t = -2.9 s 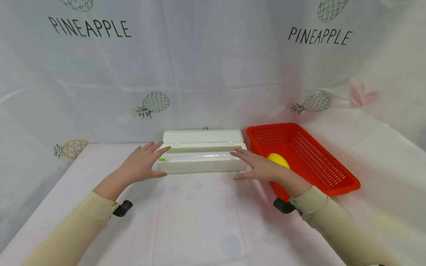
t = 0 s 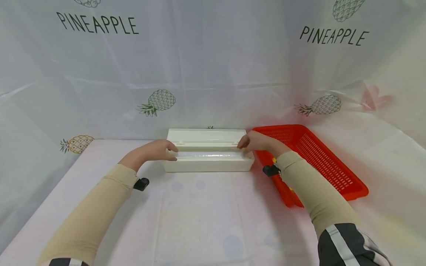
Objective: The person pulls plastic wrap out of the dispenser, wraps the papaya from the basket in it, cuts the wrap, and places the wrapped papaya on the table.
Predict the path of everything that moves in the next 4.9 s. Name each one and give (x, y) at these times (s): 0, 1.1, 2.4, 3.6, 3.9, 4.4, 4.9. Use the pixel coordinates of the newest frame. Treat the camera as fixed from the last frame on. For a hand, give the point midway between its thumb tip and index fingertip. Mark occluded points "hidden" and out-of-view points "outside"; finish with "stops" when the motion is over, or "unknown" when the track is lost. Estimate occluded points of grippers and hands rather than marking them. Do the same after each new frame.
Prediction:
clear plastic wrap sheet: (208, 154) (209, 153) (210, 146) (211, 137) (211, 135) (212, 128) (213, 123)
left hand: (177, 158) (175, 151) (172, 139) (173, 128) (173, 123) (172, 113) (171, 101)
right hand: (241, 151) (244, 153) (248, 140) (253, 125) (255, 120) (259, 110) (264, 99)

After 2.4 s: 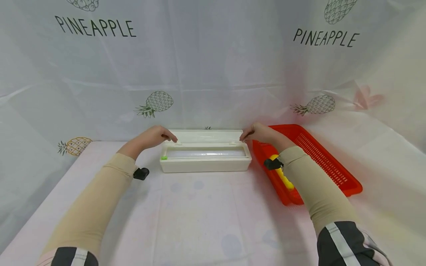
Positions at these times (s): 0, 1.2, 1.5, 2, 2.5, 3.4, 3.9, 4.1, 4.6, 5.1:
clear plastic wrap sheet: (207, 146) (208, 137) (208, 135) (209, 129) (210, 123) (211, 123) (214, 141) (215, 153) (213, 180) (210, 200)
left hand: (170, 140) (171, 128) (171, 123) (170, 114) (168, 102) (162, 104) (156, 134) (152, 157) (156, 224) (157, 263)
right hand: (244, 140) (250, 125) (251, 121) (255, 111) (259, 99) (273, 97) (290, 127) (296, 148) (300, 188) (281, 227)

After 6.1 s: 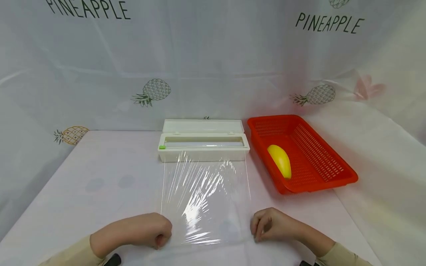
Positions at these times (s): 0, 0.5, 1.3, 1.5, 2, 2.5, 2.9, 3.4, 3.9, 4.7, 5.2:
yellow papaya: (280, 160) (280, 160) (280, 160) (280, 160) (280, 161) (287, 155) (277, 149) (234, 165) (218, 163) (205, 190) (204, 191)
left hand: (154, 249) (154, 245) (216, 182) (223, 174) (231, 172) (227, 169) (228, 159) (224, 157) (208, 163) (194, 191) (193, 193)
right hand: (259, 246) (259, 235) (283, 159) (280, 162) (279, 165) (292, 156) (286, 152) (245, 168) (233, 163) (220, 191) (219, 192)

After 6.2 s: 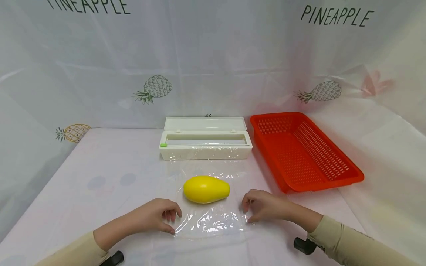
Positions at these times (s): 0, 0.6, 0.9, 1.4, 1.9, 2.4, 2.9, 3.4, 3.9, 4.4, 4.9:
yellow papaya: (206, 189) (206, 189) (206, 189) (206, 189) (206, 189) (205, 184) (206, 179) (206, 175) (207, 172) stops
clear plastic wrap sheet: (206, 206) (207, 206) (206, 206) (206, 206) (204, 192) (205, 185) (205, 178) (207, 171) (207, 166) (206, 168) (205, 169)
left hand: (176, 229) (166, 245) (162, 244) (161, 243) (155, 227) (154, 216) (162, 189) (171, 167) (176, 156) (179, 157) (177, 164)
right hand: (248, 220) (256, 237) (257, 238) (257, 232) (261, 219) (263, 208) (261, 183) (256, 162) (251, 151) (243, 153) (239, 162)

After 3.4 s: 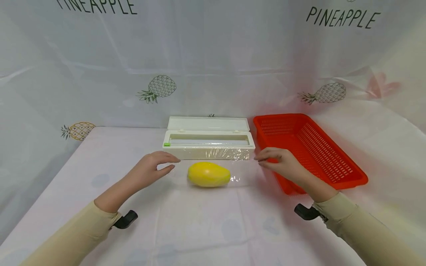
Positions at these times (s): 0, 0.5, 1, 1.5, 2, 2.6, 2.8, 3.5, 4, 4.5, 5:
left hand: (175, 166) (179, 156) (182, 157) (180, 163) (180, 170) (179, 170) (176, 168) (206, 167) (209, 174) (208, 173) (207, 169)
right hand: (259, 163) (254, 152) (246, 153) (242, 162) (240, 169) (241, 172) (243, 170) (216, 169) (211, 174) stops

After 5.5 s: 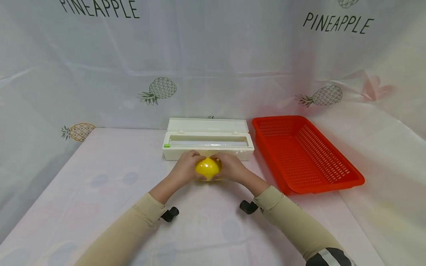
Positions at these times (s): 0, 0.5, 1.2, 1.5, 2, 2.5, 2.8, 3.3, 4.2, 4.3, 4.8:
left hand: (206, 170) (203, 169) (201, 165) (201, 161) (203, 158) (203, 158) (201, 158) (201, 159) (182, 151) (177, 148) (170, 145)
right hand: (211, 171) (212, 172) (214, 166) (214, 163) (211, 159) (212, 163) (213, 164) (213, 165) (212, 167) stops

